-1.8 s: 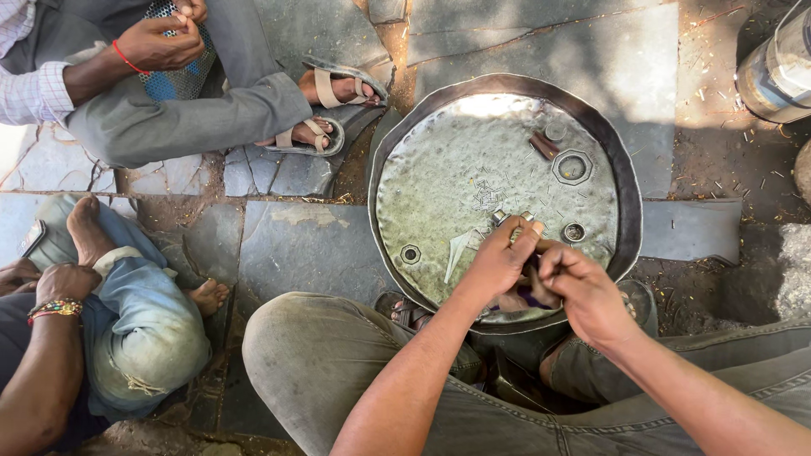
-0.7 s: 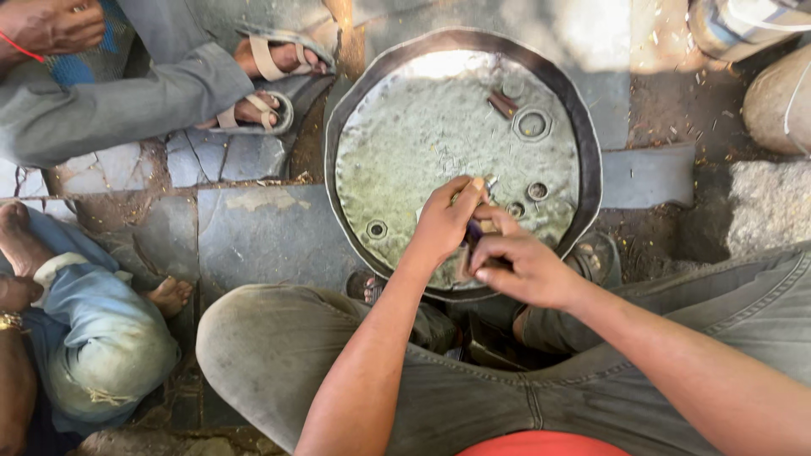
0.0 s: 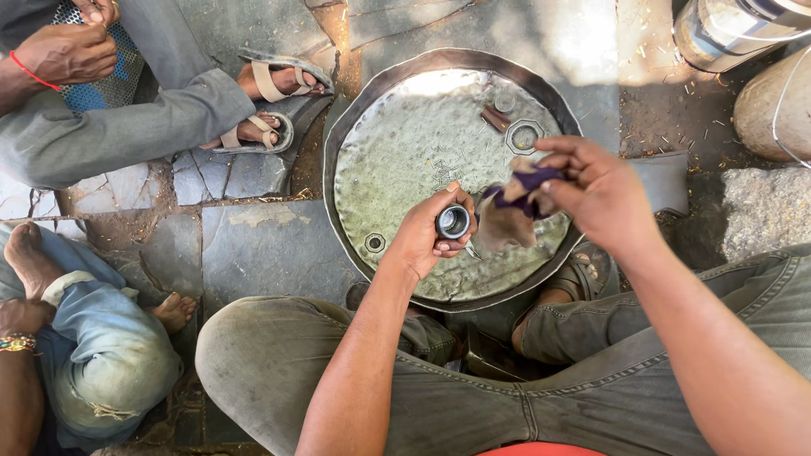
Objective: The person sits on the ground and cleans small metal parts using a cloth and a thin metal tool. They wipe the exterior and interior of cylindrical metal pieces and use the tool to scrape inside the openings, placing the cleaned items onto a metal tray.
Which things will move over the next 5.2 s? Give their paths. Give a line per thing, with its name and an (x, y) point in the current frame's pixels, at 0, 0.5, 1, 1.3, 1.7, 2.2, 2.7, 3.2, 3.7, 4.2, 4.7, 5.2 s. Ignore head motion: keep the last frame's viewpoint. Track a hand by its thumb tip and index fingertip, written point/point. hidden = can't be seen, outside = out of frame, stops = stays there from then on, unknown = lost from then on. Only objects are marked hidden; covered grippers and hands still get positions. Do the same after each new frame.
metal cylinder: (452, 222) (451, 230) (457, 207) (460, 211) (468, 202) (476, 222) (483, 234) (471, 239) (470, 232) (472, 237) (478, 225) (483, 217)
tan and purple cloth: (513, 206) (531, 191) (516, 215) (480, 227) (492, 240) (515, 158) (490, 255) (479, 218) (480, 210) (484, 204) (492, 213) (494, 237)
left hand: (452, 181)/(467, 211) (455, 185)/(470, 224) (443, 178)/(469, 196) (447, 187)/(466, 203) (470, 200)/(469, 205) (471, 187)/(476, 197) (483, 192)/(489, 187) (468, 192)/(482, 199) (458, 193)/(483, 197) (466, 194)/(478, 223) (467, 192)/(474, 185) (469, 190)/(470, 173)
right hand: (545, 187)/(535, 160) (554, 171)/(555, 152) (513, 199)/(504, 189) (472, 236)/(471, 225) (486, 212)/(491, 210) (514, 204)/(506, 196) (499, 233)/(496, 218) (487, 243)/(482, 227) (484, 230)/(484, 211) (486, 233)/(481, 215) (493, 218)/(493, 203) (498, 217)/(495, 205)

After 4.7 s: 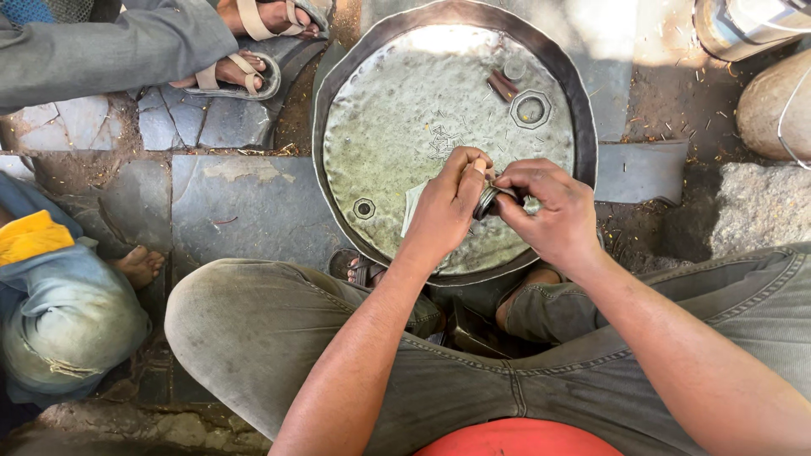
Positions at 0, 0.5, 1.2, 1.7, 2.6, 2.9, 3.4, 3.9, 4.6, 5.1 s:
metal cylinder: (485, 201) (493, 194) (568, 144) (647, 91) (485, 197) (487, 189) (488, 195) (477, 182) (459, 167) (446, 167)
tan and purple cloth: (501, 190) (497, 215) (543, 204) (562, 175) (486, 221) (503, 201) (506, 196) (485, 205) (489, 189) (476, 178)
left hand: (477, 166)/(484, 159) (483, 163)/(483, 145) (517, 221)/(509, 216) (515, 217)/(518, 192) (470, 161)/(483, 165) (462, 162)/(487, 170) (496, 166)/(499, 168) (458, 159)/(475, 165) (433, 143)/(471, 157) (405, 151)/(452, 149)
right hand: (501, 196)/(503, 180) (504, 195)/(502, 182) (581, 142)/(578, 132) (653, 104)/(639, 94) (501, 193)/(505, 173) (504, 186)/(503, 174) (506, 183)/(504, 179) (496, 194)/(491, 179) (508, 185)/(502, 176) (476, 227)/(490, 191)

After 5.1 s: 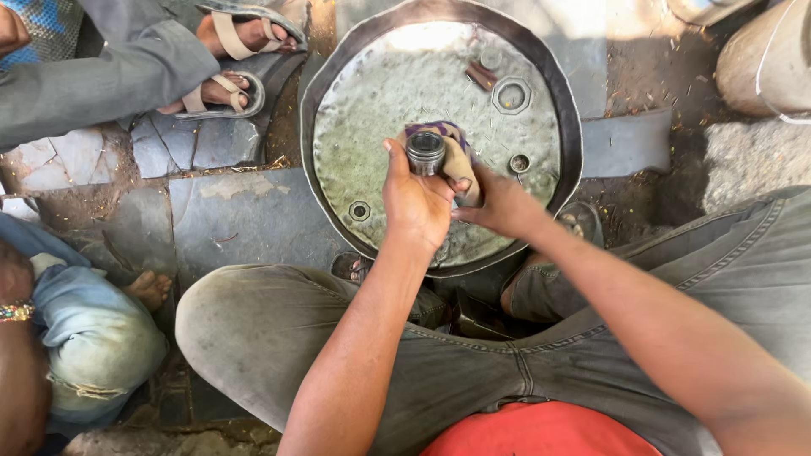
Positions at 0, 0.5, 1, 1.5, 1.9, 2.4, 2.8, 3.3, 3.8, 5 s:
metal cylinder: (424, 152) (416, 169) (446, 109) (454, 132) (463, 121) (470, 108) (446, 91) (465, 112) (481, 116) (471, 126)
tan and purple cloth: (456, 162) (517, 177) (470, 153) (472, 153) (490, 132) (506, 117) (505, 78) (477, 50) (471, 152) (480, 151)
left hand: (383, 141)/(429, 134) (370, 147)/(415, 129) (430, 105)/(456, 105) (430, 113)/(462, 122) (461, 115)/(457, 102) (483, 138)/(473, 84) (459, 121)/(438, 69) (472, 135)/(460, 88) (470, 130)/(472, 97) (456, 105)/(477, 95)
right hand: (463, 212)/(473, 176) (597, 150)/(579, 123) (474, 139)/(456, 121) (482, 148)/(474, 131) (498, 125)/(486, 114) (507, 112)/(498, 119) (567, 40)/(563, 32) (489, 127)/(488, 112) (491, 126)/(490, 121) (502, 117)/(489, 115)

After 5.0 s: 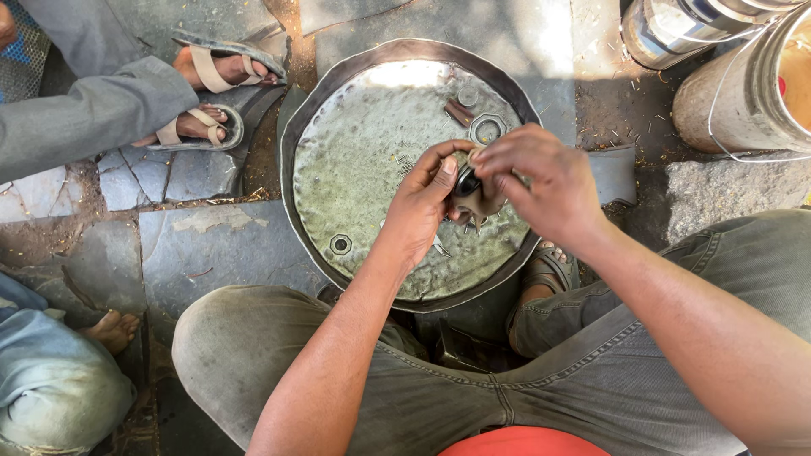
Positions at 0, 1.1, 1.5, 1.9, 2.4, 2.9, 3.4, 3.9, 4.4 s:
metal cylinder: (466, 179) (451, 175) (441, 166) (438, 174) (453, 186) (450, 186) (451, 169) (456, 153) (440, 165)
tan and purple cloth: (475, 203) (467, 200) (480, 170) (454, 185) (473, 170) (470, 183) (458, 192) (483, 159) (461, 197)
left hand: (453, 160)/(471, 150) (432, 155)/(455, 148) (426, 145)/(438, 158) (428, 148)/(445, 163) (454, 160)/(447, 162) (448, 158)/(443, 168) (439, 143)/(460, 163) (469, 170)/(463, 135) (448, 159)/(447, 143)
right hand: (495, 173)/(484, 171) (479, 197)/(477, 177) (523, 138)/(511, 122) (479, 216)/(463, 187) (483, 214)/(476, 211) (479, 217)/(467, 223) (470, 235)/(470, 216) (495, 200)/(487, 218) (486, 202)/(468, 209)

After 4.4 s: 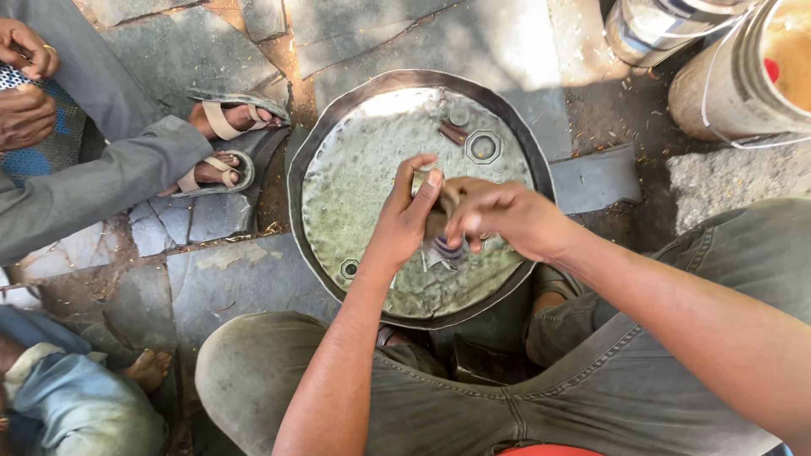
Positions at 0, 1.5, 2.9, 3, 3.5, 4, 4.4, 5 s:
metal cylinder: (428, 186) (421, 177) (441, 189) (441, 193) (447, 207) (453, 207) stops
tan and purple cloth: (447, 215) (437, 215) (444, 230) (447, 233) (448, 248) (441, 244) (444, 241) (447, 239)
left hand: (433, 180)/(434, 165) (398, 160)/(427, 170) (416, 165)/(447, 185) (417, 165)/(449, 183) (435, 176)/(455, 205) (433, 175)/(451, 202) (434, 173)/(450, 212) (438, 174)/(451, 212)
right hand: (470, 218)/(456, 226) (476, 240)/(467, 229) (459, 236)/(449, 195) (466, 225)/(459, 181) (461, 234)/(457, 183) (464, 237)/(456, 182) (469, 224)/(451, 175) (468, 225)/(451, 176)

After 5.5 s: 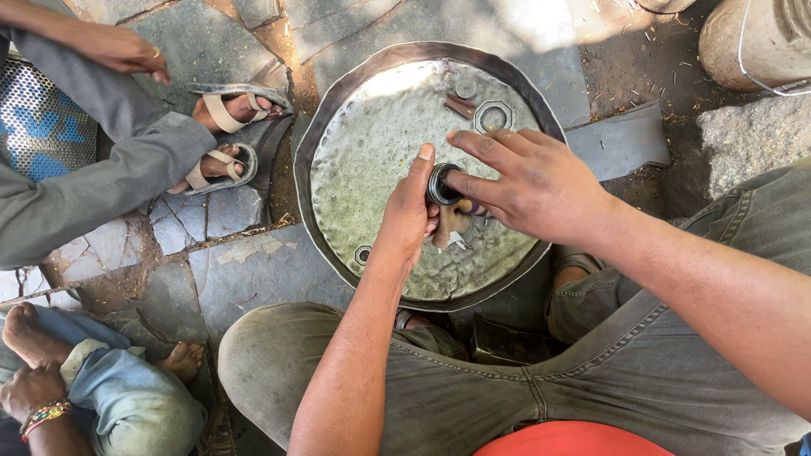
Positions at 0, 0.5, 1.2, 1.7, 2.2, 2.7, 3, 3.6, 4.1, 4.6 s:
tan and purple cloth: (451, 222) (449, 222) (447, 232) (454, 227) (456, 230) (454, 222) (441, 231) (435, 228) (439, 228) (450, 228)
left hand: (423, 154)/(444, 194) (426, 147)/(443, 191) (423, 151)/(442, 204) (429, 151)/(447, 197) (414, 151)/(448, 202) (432, 151)/(449, 198) (438, 154)/(449, 204) (435, 154)/(452, 194) (439, 157)/(452, 203) (450, 156)/(461, 204)
right hand: (483, 201)/(454, 177) (487, 204)/(461, 184) (460, 228)/(455, 194) (494, 209)/(455, 189) (479, 208)/(459, 192) (477, 213)/(455, 191) (477, 221)/(451, 202) (481, 223)/(452, 196) (494, 219)/(453, 188) (491, 228)/(460, 200)

